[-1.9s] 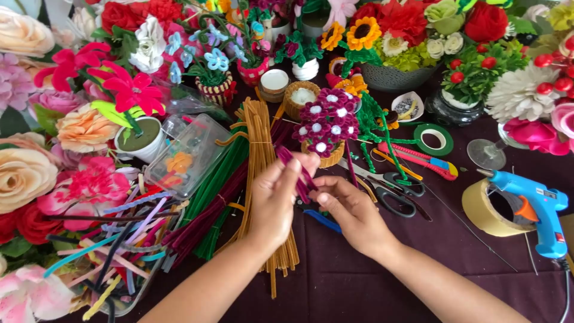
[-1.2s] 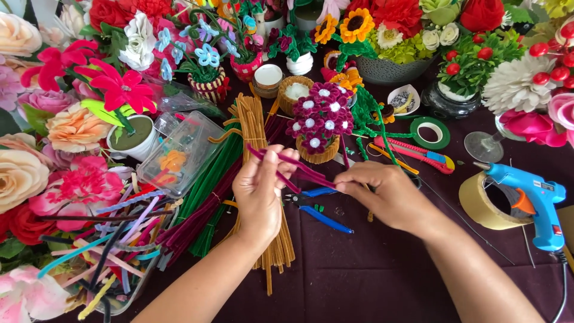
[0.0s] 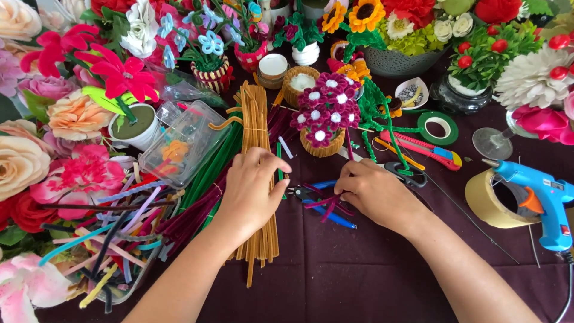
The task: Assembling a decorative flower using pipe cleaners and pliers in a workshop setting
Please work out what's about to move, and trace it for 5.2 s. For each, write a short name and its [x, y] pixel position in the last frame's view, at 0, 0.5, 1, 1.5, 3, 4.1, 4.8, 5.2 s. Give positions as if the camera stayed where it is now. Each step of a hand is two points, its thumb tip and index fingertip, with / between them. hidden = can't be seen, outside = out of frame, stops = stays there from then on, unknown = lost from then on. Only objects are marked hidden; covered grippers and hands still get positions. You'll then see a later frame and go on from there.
woven pot of purple and white pipe cleaner flowers: [326, 114] [326, 114] [326, 114] [326, 114] [326, 114] [326, 112] [330, 92] [330, 92]
short magenta pipe cleaner: hidden [321, 167] [309, 174] [311, 174] [312, 176] [300, 169] [309, 151] [315, 151]
left hand: [282, 184]/[285, 174] [308, 175]/[311, 178] [308, 164]/[311, 153] [321, 175]/[318, 156] [306, 163]/[314, 160] [292, 154]/[301, 160] [301, 137]/[310, 141] [309, 140]/[316, 145]
right hand: [343, 196]/[341, 194] [342, 179]/[338, 177] [327, 173]/[314, 166] [313, 192]/[311, 188] [315, 181]/[309, 186] [316, 154]/[339, 126] [334, 146]/[332, 145] [317, 158]/[313, 167]

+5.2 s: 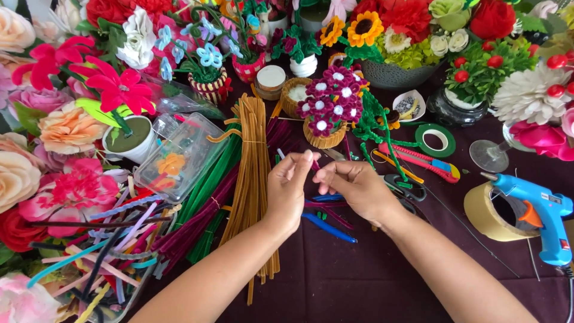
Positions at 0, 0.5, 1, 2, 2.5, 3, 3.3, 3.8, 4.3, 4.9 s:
short magenta pipe cleaner: [325, 205] [325, 188] [326, 171] [323, 162] [317, 161] [316, 165] [312, 164] [315, 163] [316, 164] [321, 177]
left hand: [309, 155]/[316, 159] [309, 155]/[314, 150] [325, 161]/[330, 158] [320, 161]/[323, 153] [316, 159]/[315, 149] [313, 156]/[313, 149] [307, 153]/[307, 146] [313, 155]/[312, 146] [311, 155]/[315, 151] [293, 150]/[291, 131]
right hand: [317, 172]/[313, 181] [333, 181]/[328, 180] [328, 180]/[320, 177] [322, 172]/[321, 170] [316, 171]/[314, 173] [317, 171]/[315, 173] [315, 173]/[312, 170] [321, 168]/[310, 179] [319, 172]/[312, 181] [324, 185]/[334, 178]

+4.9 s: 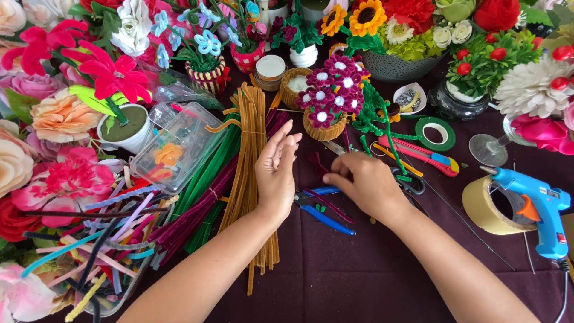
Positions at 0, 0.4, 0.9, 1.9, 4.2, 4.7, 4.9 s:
short green pipe cleaner: [277, 152] [277, 152] [277, 152] [277, 152] [298, 146] [313, 155] [317, 154]
short magenta pipe cleaner: [330, 206] [339, 187] [321, 176] [321, 164] [319, 166] hidden hidden
left hand: [293, 142]/[291, 122] [301, 142]/[299, 132] [313, 146]/[312, 144] [322, 151]/[327, 143] [303, 134]/[302, 130] [312, 148]/[309, 143] [316, 148]/[316, 148]
right hand: [324, 178]/[334, 171] [332, 176]/[332, 176] [325, 171]/[316, 166] [322, 169]/[321, 169] [403, 322]/outside [319, 192]/[309, 181] [324, 186]/[310, 174]

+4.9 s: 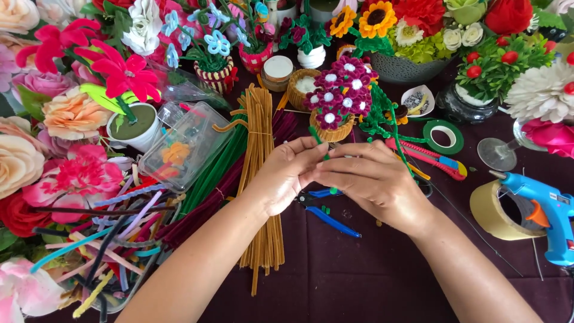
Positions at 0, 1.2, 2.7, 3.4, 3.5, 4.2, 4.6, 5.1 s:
short green pipe cleaner: [325, 156] [348, 152] [340, 157] [328, 149] [329, 150] [338, 146] [336, 150] [331, 158]
short magenta pipe cleaner: hidden hidden hidden hidden hidden [325, 174] [321, 163] [324, 162]
left hand: [323, 150]/[323, 149] [325, 161]/[327, 158] [321, 160]/[320, 156] [325, 165]/[324, 160] [325, 164]/[324, 160] [327, 168]/[325, 166] [325, 160]/[319, 149] [327, 164]/[322, 149]
right hand: [331, 188]/[318, 176] [338, 155]/[335, 156] [335, 158]/[331, 151] [335, 160]/[338, 155] [333, 160]/[337, 153] [339, 155]/[341, 144] [339, 158]/[339, 150] [334, 162]/[332, 156]

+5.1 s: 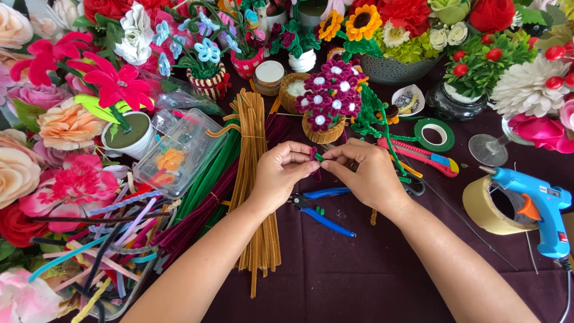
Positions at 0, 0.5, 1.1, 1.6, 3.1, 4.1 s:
short green pipe cleaner: [323, 159] [327, 152] [336, 163] [335, 157] [330, 149] [326, 156]
short magenta pipe cleaner: [316, 163] [312, 159] [316, 154] [312, 157] [329, 165] [320, 168]
right hand: [326, 163]/[324, 157] [332, 157]/[329, 152] [324, 159]/[323, 156] [330, 155]/[323, 152] [335, 154]/[333, 146] [330, 160]/[325, 155]

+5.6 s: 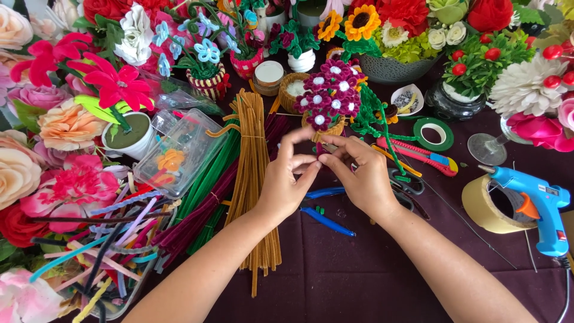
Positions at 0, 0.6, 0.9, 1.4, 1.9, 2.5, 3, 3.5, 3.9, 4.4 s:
short green pipe cleaner: [323, 150] [319, 150] [317, 150] [317, 151] [316, 151] hidden hidden hidden [341, 171] [337, 169]
short magenta pipe cleaner: [320, 158] [321, 160] [320, 171] [320, 169] [319, 169] [317, 169] [318, 160] [317, 157] [323, 143] [325, 150]
left hand: [320, 161]/[313, 126] [319, 158]/[331, 146] [316, 155]/[331, 156] [316, 155]/[332, 157] [318, 151]/[335, 154] [313, 145]/[326, 149] [312, 146]/[317, 148] [309, 149]/[314, 152] [307, 149]/[313, 153] [311, 150]/[318, 154]
right hand: [323, 155]/[323, 140] [323, 155]/[322, 138] [321, 158]/[319, 142] [319, 157]/[319, 140] [318, 156]/[317, 144] [317, 157]/[315, 145] [320, 157]/[322, 146] [318, 157]/[319, 145] [317, 159]/[311, 154] [329, 149]/[324, 134]

